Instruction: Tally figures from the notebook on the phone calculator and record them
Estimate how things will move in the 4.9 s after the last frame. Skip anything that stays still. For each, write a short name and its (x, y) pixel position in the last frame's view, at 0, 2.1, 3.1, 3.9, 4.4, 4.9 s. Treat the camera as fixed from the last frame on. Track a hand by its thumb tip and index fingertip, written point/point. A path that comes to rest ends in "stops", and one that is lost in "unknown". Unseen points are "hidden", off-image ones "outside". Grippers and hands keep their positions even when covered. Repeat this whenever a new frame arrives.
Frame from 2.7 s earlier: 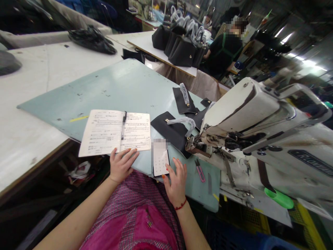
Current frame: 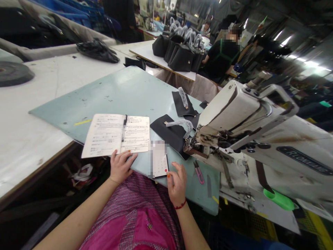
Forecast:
black and silver pen: (124, 128) hidden (130, 166) (142, 141) (137, 141) (138, 141)
left hand: (134, 163)/(137, 154) (132, 165)/(135, 152) (115, 168)/(118, 166) (122, 153)/(124, 145) stops

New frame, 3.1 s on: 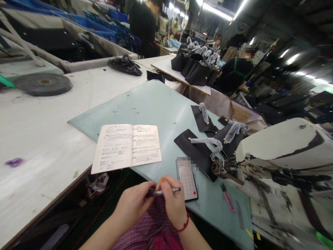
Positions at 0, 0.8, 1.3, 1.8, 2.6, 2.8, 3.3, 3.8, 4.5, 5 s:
black and silver pen: (165, 191) (170, 160) (165, 159) (165, 159) (166, 160) (165, 160) (166, 159) (167, 160) (211, 215) (207, 216)
left hand: (149, 190)/(151, 187) (150, 171)/(151, 162) (149, 171)/(152, 161) (150, 171)/(152, 161) (149, 171)/(152, 161) (150, 171)/(152, 161) (150, 170)/(152, 161) (149, 170)/(152, 162) (150, 174)/(152, 164) (150, 175)/(152, 164)
right hand: (168, 176)/(164, 190) (158, 153)/(160, 156) (155, 153)/(157, 160) (155, 154)/(156, 161) (156, 154)/(157, 160) (156, 154)/(157, 160) (157, 153)/(158, 160) (158, 153)/(159, 159) (202, 208)/(204, 198) (199, 213)/(201, 201)

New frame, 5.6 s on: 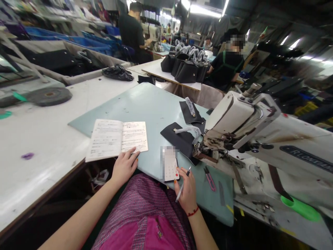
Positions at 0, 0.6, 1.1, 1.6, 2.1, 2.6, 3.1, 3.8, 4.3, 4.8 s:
black and silver pen: (183, 184) (181, 183) (176, 184) (181, 186) (180, 186) (184, 187) (179, 185) (179, 189) (178, 182) (176, 183)
right hand: (177, 182)/(178, 172) (175, 180)/(176, 170) (170, 182)/(170, 173) (175, 183)/(175, 174) (173, 183)/(172, 174) (179, 183)/(178, 175) (173, 182)/(173, 174) (173, 183)/(171, 176) (172, 179)/(171, 172) (171, 179)/(169, 172)

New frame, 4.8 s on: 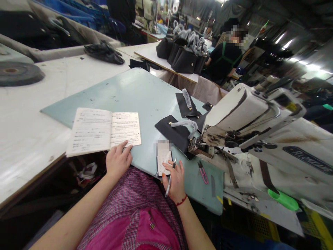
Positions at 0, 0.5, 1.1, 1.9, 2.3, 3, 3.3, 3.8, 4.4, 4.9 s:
black and silver pen: (171, 178) (181, 182) (179, 181) (179, 180) (177, 180) (171, 178) (170, 177) (177, 183) (181, 181) (181, 181)
right hand: (165, 174)/(164, 167) (175, 177)/(175, 171) (174, 176)/(174, 168) (173, 176)/(173, 169) (172, 176)/(171, 168) (166, 175)/(165, 166) (166, 175)/(164, 167) (171, 178)/(169, 171) (176, 175)/(175, 168) (176, 176)/(175, 169)

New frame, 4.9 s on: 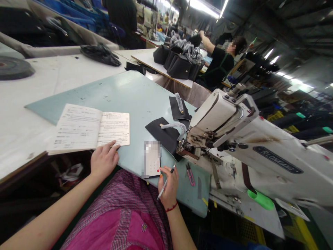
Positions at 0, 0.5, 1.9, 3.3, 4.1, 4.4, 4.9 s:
open handwritten notebook: (93, 129) (93, 129) (93, 129) (103, 136) stops
left hand: (117, 152)/(119, 145) (117, 152)/(120, 145) (118, 153)/(120, 147) (121, 136)/(123, 130) (125, 128)/(122, 126) (122, 126)/(121, 126) (117, 126)/(121, 124)

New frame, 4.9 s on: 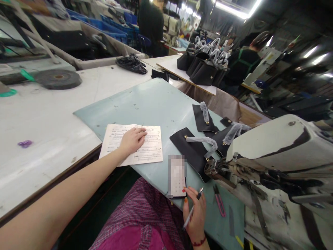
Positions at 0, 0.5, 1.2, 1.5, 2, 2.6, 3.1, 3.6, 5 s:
black and silver pen: (193, 208) (193, 208) (193, 208) (192, 207) (192, 207) (192, 208) (192, 208) (184, 200) (184, 195)
right hand: (187, 200)/(186, 191) (187, 200)/(186, 192) (187, 200)/(186, 191) (186, 200)/(186, 191) (186, 200)/(186, 191) (186, 200)/(185, 191) (186, 201)/(186, 191) (177, 195)/(178, 184) (176, 189)/(178, 179)

